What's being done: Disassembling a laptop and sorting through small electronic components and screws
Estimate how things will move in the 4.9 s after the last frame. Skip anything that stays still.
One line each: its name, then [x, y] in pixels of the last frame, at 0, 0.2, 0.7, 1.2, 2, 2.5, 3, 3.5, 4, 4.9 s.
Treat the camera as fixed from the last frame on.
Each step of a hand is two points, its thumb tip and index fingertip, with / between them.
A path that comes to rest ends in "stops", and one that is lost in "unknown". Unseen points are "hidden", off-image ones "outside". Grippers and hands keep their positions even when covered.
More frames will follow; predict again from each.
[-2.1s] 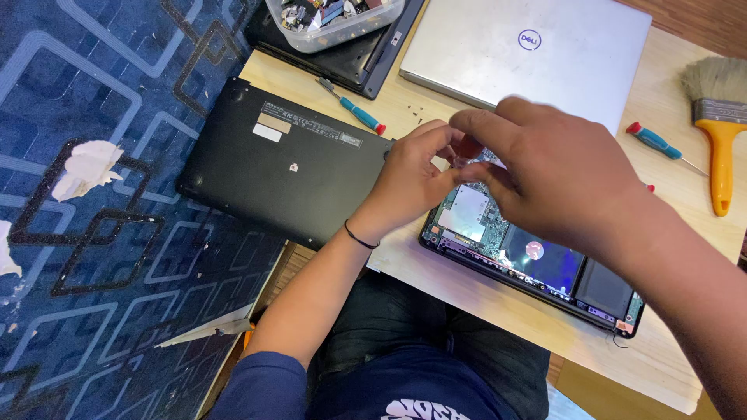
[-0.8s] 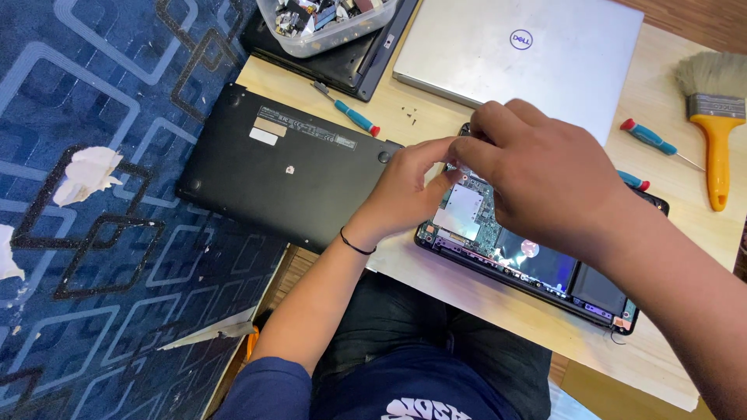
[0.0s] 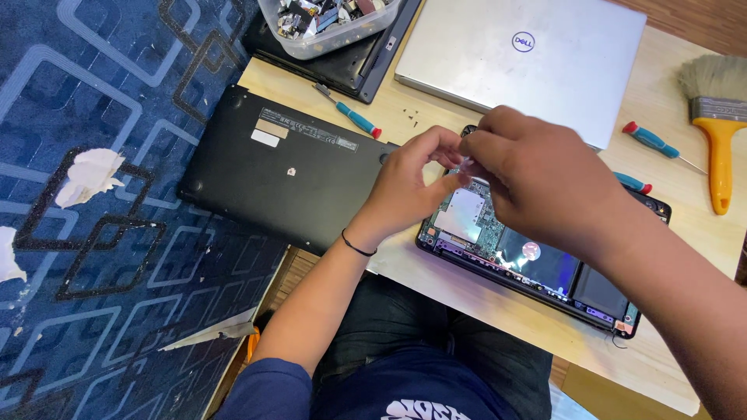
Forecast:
red screwdriver with clear handle: [467, 167] [487, 152] [575, 150] [627, 163] [606, 176] [604, 179] [643, 165] [658, 173] [629, 221] [642, 294]
clear plastic tub of small parts: [328, 16] [328, 16] [328, 16] [328, 16] [328, 16] [328, 16] [328, 16] [343, 12] [517, 213] [526, 297]
left hand: [471, 176]/[464, 155] [445, 180]/[450, 172] [442, 183]/[438, 179] [439, 178]/[431, 187] [448, 176]/[440, 174] [395, 128]/[406, 131] [304, 51]/[310, 37] [297, 49]/[306, 14] [433, 228]/[443, 168] [496, 272]/[525, 281]
right hand: [495, 177]/[470, 157] [505, 163]/[493, 144] [594, 142]/[593, 134] [676, 157]/[681, 155] [650, 173]/[651, 170] [648, 174]/[649, 170] [686, 171]/[688, 170] [677, 198]/[670, 152] [613, 228]/[577, 175] [626, 302]/[587, 250]

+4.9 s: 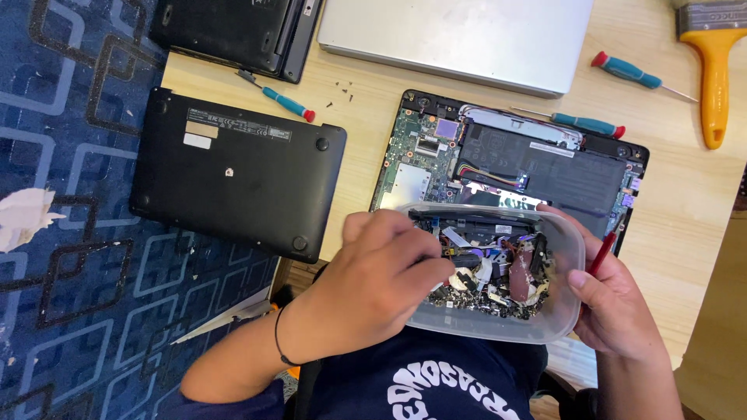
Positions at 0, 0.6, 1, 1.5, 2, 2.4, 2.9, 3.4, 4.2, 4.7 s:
red screwdriver with clear handle: [596, 262] [612, 238] [596, 227] [592, 223] [586, 223] stops
clear plastic tub of small parts: [484, 271] [494, 237] [488, 214] [484, 210] [481, 214] stops
left hand: [419, 265]/[442, 276] [450, 252]/[459, 266] [429, 213]/[454, 233] [440, 214]/[457, 233] [447, 220]/[455, 236] [455, 224]/[459, 236] [450, 228]/[457, 237] [459, 217]/[458, 231] [456, 228]/[462, 240] [456, 217]/[458, 232]
right hand: [573, 275]/[545, 215] [582, 251]/[561, 182] [570, 228]/[555, 169] [564, 224]/[552, 167] [556, 228]/[545, 167] stops

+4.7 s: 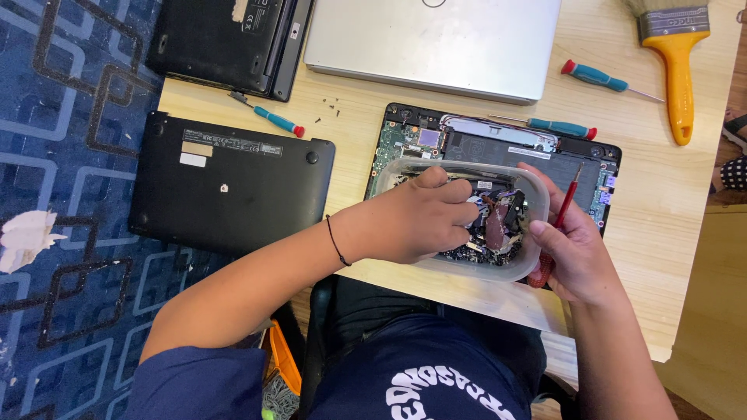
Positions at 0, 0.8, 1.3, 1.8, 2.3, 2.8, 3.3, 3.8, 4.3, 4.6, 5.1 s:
red screwdriver with clear handle: [558, 220] [558, 219] [559, 220] [558, 221] [558, 222] [550, 200] [483, 158] [396, 116] [506, 189] [493, 196] [508, 171]
clear plastic tub of small parts: [461, 218] [461, 218] [461, 217] [459, 219] [458, 219] [450, 193] [382, 144] [225, 25] [184, 19] stops
left hand: [440, 221]/[442, 235] [443, 225]/[448, 239] [448, 226]/[445, 230] [431, 237]/[437, 237] [418, 229]/[435, 233] [412, 239]/[414, 251] [383, 202]/[387, 211] [252, 68]/[259, 81] [272, 98]/[274, 93] [335, 167]/[329, 158] [355, 201]/[361, 190]
right hand: [531, 227]/[523, 167] [529, 226]/[521, 170] [529, 226]/[521, 170] [529, 226]/[521, 171] [531, 224]/[520, 172] [525, 202]/[518, 160] [458, 141]/[452, 97] [375, 124]/[366, 81] [513, 208]/[499, 159] [517, 213]/[533, 188] [568, 162]/[556, 154]

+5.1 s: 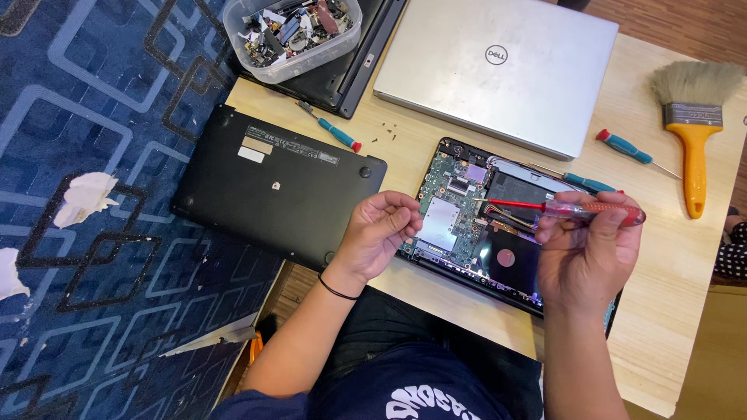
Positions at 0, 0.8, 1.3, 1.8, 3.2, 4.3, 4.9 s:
red screwdriver with clear handle: [560, 210] [518, 231] [510, 231] [506, 234] [513, 234] [470, 182] [462, 180]
left hand: [410, 216]/[415, 207] [418, 206]/[419, 208] [420, 206]/[421, 208] [418, 204]/[419, 208] [413, 203]/[429, 194] [387, 200]/[390, 192] [389, 196]/[394, 186]
right hand: [620, 209]/[605, 202] [555, 255]/[573, 230] [544, 251]/[564, 227] [539, 259]/[561, 234] [549, 261]/[575, 236] [476, 179]/[495, 161] [462, 178]/[484, 156]

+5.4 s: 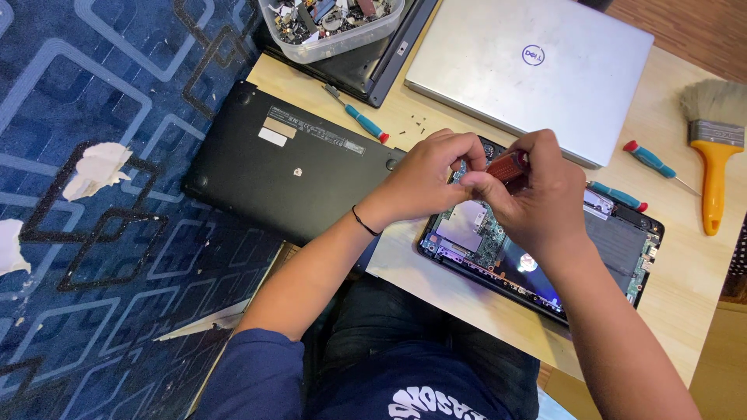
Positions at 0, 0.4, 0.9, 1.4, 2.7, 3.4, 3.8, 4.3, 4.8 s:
red screwdriver with clear handle: [495, 173] [476, 171] [476, 169] [471, 165] [477, 172] [474, 178] [476, 182] [478, 187] [480, 191]
left hand: [485, 186]/[478, 173] [484, 199]/[478, 165] [479, 193]/[481, 158] [483, 189]/[468, 170] [480, 187]/[486, 135] [480, 183]/[494, 118] [477, 171]/[482, 116] [471, 182]/[487, 119] [289, 57]/[278, 22]
right hand: [466, 176]/[514, 153] [525, 179]/[481, 153] [521, 174]/[480, 159] [462, 170]/[483, 154] [473, 181]/[462, 141] [516, 173]/[466, 145] [472, 193]/[459, 152] [494, 201]/[475, 185] [478, 195]/[502, 190]

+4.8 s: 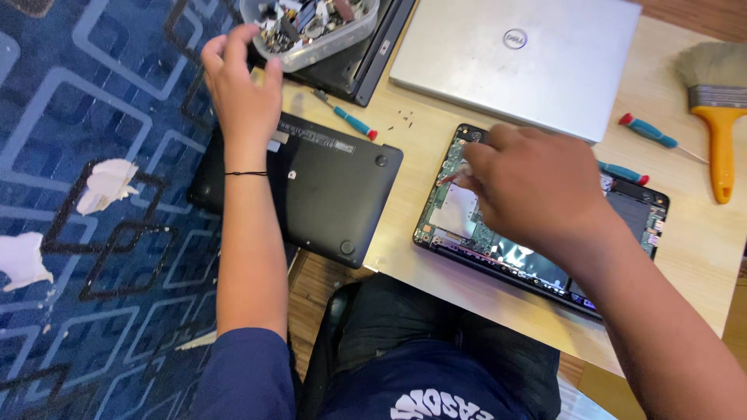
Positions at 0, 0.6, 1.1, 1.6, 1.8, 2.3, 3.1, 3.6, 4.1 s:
red screwdriver with clear handle: [462, 173] [628, 210] [594, 268] [589, 279] [588, 280] [584, 276] [580, 276] [582, 275] [555, 179]
clear plastic tub of small parts: [309, 23] [423, 108] [499, 230] [506, 233] [507, 234] [508, 232] [511, 231] [516, 229] [481, 136]
left hand: [272, 65]/[258, 33] [367, 165]/[368, 168] [449, 272]/[437, 237] [452, 228]/[472, 243] [454, 227]/[472, 240] [463, 227]/[478, 243] [473, 238]/[483, 247] [499, 244]/[499, 244] [442, 274]/[443, 274]
right hand: [460, 176]/[485, 170] [585, 222]/[561, 208] [562, 280]/[559, 291] [550, 292]/[551, 296] [552, 293]/[548, 288] [549, 289]/[559, 308] [546, 289]/[554, 305] [548, 288]/[554, 301] [519, 195]/[527, 209]

